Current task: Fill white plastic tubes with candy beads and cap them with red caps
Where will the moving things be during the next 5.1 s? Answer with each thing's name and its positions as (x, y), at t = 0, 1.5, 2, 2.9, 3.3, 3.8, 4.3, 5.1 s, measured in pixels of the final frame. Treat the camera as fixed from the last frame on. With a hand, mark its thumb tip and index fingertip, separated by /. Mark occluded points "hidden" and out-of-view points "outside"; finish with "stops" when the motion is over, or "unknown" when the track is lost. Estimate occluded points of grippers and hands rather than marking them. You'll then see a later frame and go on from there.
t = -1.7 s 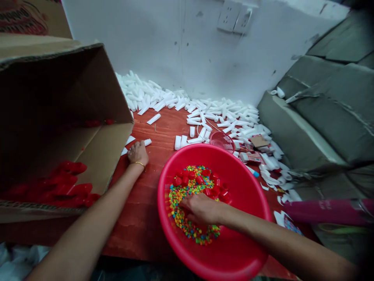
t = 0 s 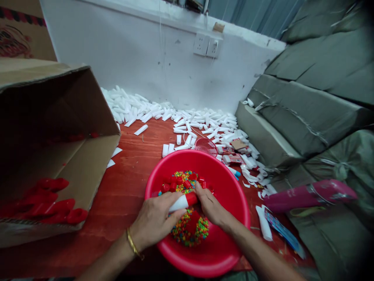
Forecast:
white plastic tube: hidden hidden hidden (146, 179) (131, 182) (155, 205) (174, 203) (177, 205)
red cap: hidden hidden hidden (184, 197) (178, 202) (185, 205) (189, 198) (187, 200)
right hand: (195, 186)/(193, 209) (189, 193)/(188, 188) (192, 197)/(188, 192) (188, 200)/(186, 198) (181, 203)/(180, 204) (182, 215)/(180, 203) (190, 205)/(186, 194) (185, 202)/(188, 205)

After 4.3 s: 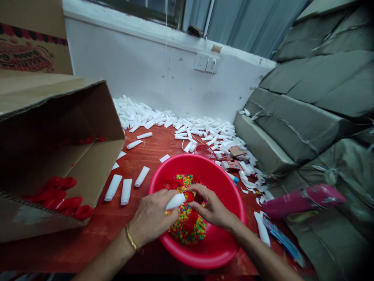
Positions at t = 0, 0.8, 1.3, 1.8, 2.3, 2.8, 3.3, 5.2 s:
white plastic tube: (126, 191) (126, 191) (126, 191) (126, 191) (131, 190) (156, 197) (174, 197) hidden
red cap: hidden hidden hidden (180, 195) (171, 215) (181, 195) (189, 192) hidden
right hand: (189, 204)/(186, 194) (185, 200)/(188, 204) (186, 185)/(184, 178) (184, 197)/(179, 192) (177, 220)/(172, 219) (186, 205)/(180, 192) (189, 197)/(187, 187) (185, 187)/(185, 183)

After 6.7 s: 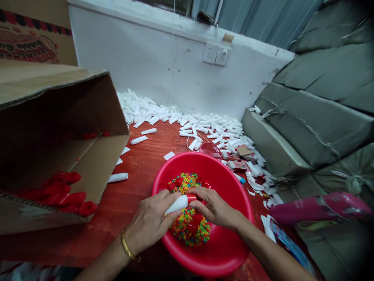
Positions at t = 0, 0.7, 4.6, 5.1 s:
white plastic tube: (138, 140) (138, 140) (137, 151) (139, 181)
right hand: (189, 202)/(187, 202) (188, 195)/(196, 216) (139, 157)/(140, 150) (129, 140)/(140, 136)

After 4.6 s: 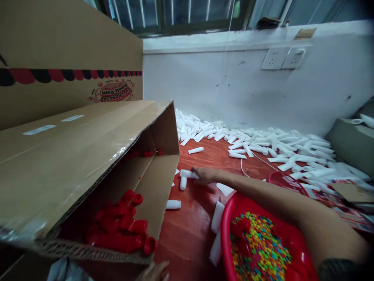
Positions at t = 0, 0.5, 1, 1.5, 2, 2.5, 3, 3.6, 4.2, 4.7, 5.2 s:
white plastic tube: hidden hidden hidden (192, 254) (197, 261) (201, 271) (199, 274) (199, 273) (205, 278) outside outside
red cap: hidden hidden hidden hidden hidden hidden (249, 251) (247, 265) outside outside outside
white plastic tube: (189, 174) (191, 213) stops
white plastic tube: (196, 150) (198, 152) (196, 201) (199, 204) stops
right hand: (193, 184)/(191, 174) (180, 162)/(189, 156) (179, 199)/(181, 194) (244, 244)/(236, 224) (275, 270)/(268, 259) (257, 261)/(263, 262) (252, 261)/(249, 252) outside/(242, 273) outside/(266, 268) outside/(264, 264) outside/(270, 278)

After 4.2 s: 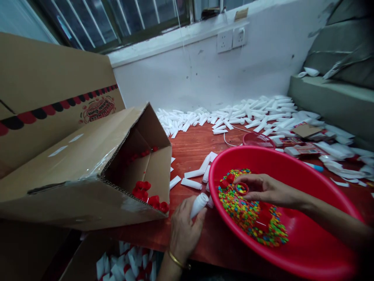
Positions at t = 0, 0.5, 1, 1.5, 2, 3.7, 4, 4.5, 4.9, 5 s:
white plastic tube: (198, 205) (228, 198) (231, 197) (235, 203) (231, 199) hidden hidden hidden hidden hidden
red cap: (242, 188) (241, 189) (243, 192) (247, 200) (241, 193) hidden hidden hidden hidden hidden
white plastic tube: (192, 184) (192, 184) (192, 184) (192, 184) (192, 184) (192, 184) (192, 184) (193, 190) (221, 194) (229, 194)
red cap: hidden hidden hidden hidden hidden hidden (235, 186) (229, 199) (241, 187) (244, 186)
left hand: (204, 209)/(202, 199) (231, 204)/(230, 196) (237, 204)/(233, 192) (237, 206)/(234, 197) (238, 203)/(234, 195) (172, 271)/(174, 252) (195, 200)/(195, 189) (194, 193)/(193, 191) (222, 199)/(223, 189) (232, 201)/(231, 188)
right hand: (243, 196)/(232, 187) (243, 194)/(231, 186) (245, 199)/(231, 188) (237, 184)/(249, 205) (244, 195)/(241, 194) (225, 187)/(223, 181) (242, 189)/(234, 187) (235, 206)/(229, 203) (244, 198)/(238, 187) (246, 195)/(241, 184)

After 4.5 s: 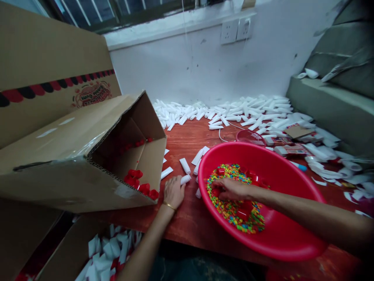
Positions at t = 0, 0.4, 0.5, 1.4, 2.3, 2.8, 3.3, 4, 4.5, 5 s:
white plastic tube: (184, 180) (209, 184) (217, 184) (226, 182) (146, 237) hidden hidden hidden hidden hidden
red cap: (217, 190) (227, 179) (230, 178) (235, 179) (156, 224) hidden hidden hidden hidden hidden
white plastic tube: (185, 165) (185, 165) (185, 165) (185, 165) (185, 165) (185, 165) (181, 168) (192, 178) (219, 183) (224, 181)
red cap: hidden hidden hidden hidden (221, 171) (223, 169) (219, 180) (232, 180) (232, 178) (235, 175)
left hand: (184, 183)/(183, 181) (208, 189)/(210, 180) (217, 190)/(217, 179) (227, 188)/(226, 174) (150, 243)/(150, 225) (162, 230)/(165, 217) (188, 173)/(185, 166) (194, 184)/(193, 179) (218, 189)/(220, 178) (230, 187)/(226, 176)
right hand: (221, 196)/(216, 194) (229, 189)/(225, 179) (230, 186)/(227, 176) (234, 167)/(234, 186) (234, 174)/(235, 174) (227, 172)/(224, 168) (224, 181)/(220, 183) (231, 189)/(227, 181) (233, 183)/(225, 174) (236, 169)/(239, 186)

